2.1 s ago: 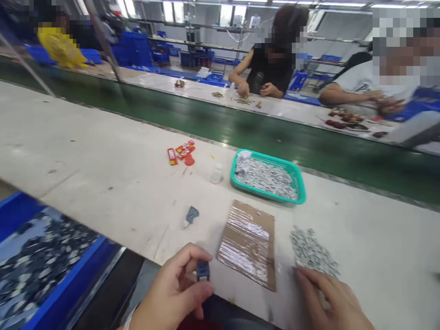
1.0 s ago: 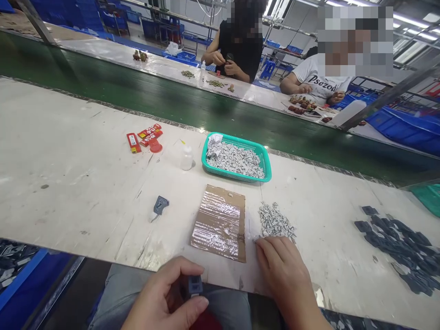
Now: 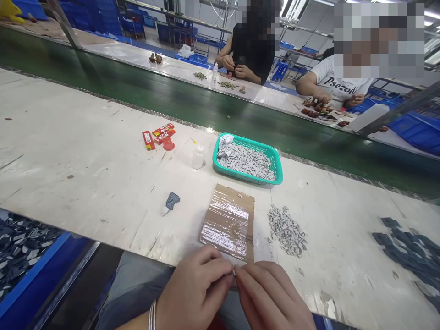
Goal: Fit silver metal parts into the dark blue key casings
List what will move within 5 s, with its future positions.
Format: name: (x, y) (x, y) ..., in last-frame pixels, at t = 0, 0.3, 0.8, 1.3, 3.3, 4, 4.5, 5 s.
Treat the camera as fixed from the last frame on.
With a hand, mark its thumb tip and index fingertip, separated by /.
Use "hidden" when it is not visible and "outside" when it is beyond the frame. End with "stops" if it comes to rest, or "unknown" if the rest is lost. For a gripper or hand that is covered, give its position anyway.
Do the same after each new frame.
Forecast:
dark blue key casing: (208, 273) (208, 269) (207, 263) (203, 260) (216, 283) (209, 265) (207, 262) (207, 260)
small silver metal part: (234, 271) (232, 270) (239, 234) (234, 229) (229, 285) (244, 236) (234, 231) (235, 230)
left hand: (230, 273)/(236, 286) (232, 272)/(234, 288) (214, 267)/(226, 248) (209, 269)/(212, 252) (219, 298)/(225, 267) (211, 277)/(214, 251) (209, 273)/(210, 249) (211, 270)/(214, 245)
right hand: (247, 279)/(234, 271) (244, 280)/(233, 273) (245, 238)/(238, 240) (239, 237)/(243, 250) (244, 293)/(234, 300) (250, 239)/(243, 242) (239, 237)/(240, 247) (240, 238)/(238, 239)

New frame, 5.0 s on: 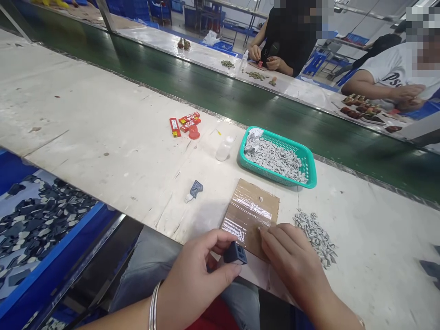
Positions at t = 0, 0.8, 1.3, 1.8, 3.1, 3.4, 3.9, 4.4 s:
dark blue key casing: (235, 253) (239, 265) (227, 270) (153, 172) (146, 171) stops
dark blue key casing: (196, 189) (196, 189) (196, 189) (196, 189) (209, 235) (221, 249) (226, 250) (244, 261)
small silver metal part: (259, 228) (250, 267) (237, 274) hidden hidden hidden hidden hidden
small silver metal part: hidden hidden hidden hidden (291, 251) (264, 232) (256, 229) (272, 248)
left hand: (237, 264)/(240, 240) (239, 277)/(246, 247) (227, 278)/(237, 259) (159, 176)/(153, 167) (228, 244)/(220, 226) (233, 260)/(231, 236) (231, 259)/(231, 235) (245, 273)/(249, 246)
right hand: (266, 237)/(262, 238) (265, 276)/(254, 275) (251, 290)/(238, 283) (322, 234)/(314, 231) (297, 254)/(291, 254) (271, 238)/(265, 243) (264, 239)/(265, 253) (278, 254)/(276, 257)

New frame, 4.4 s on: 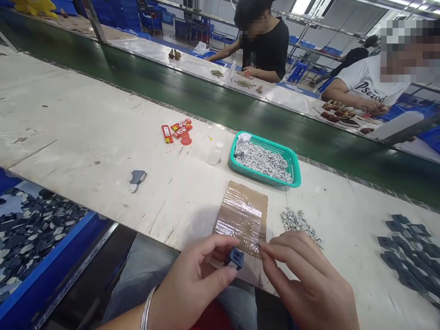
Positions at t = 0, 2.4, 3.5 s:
bunch of dark blue key casings: (412, 257) (412, 257) (398, 266)
left hand: (236, 270)/(240, 244) (362, 241)/(406, 241) outside
right hand: (265, 249)/(262, 252) outside outside

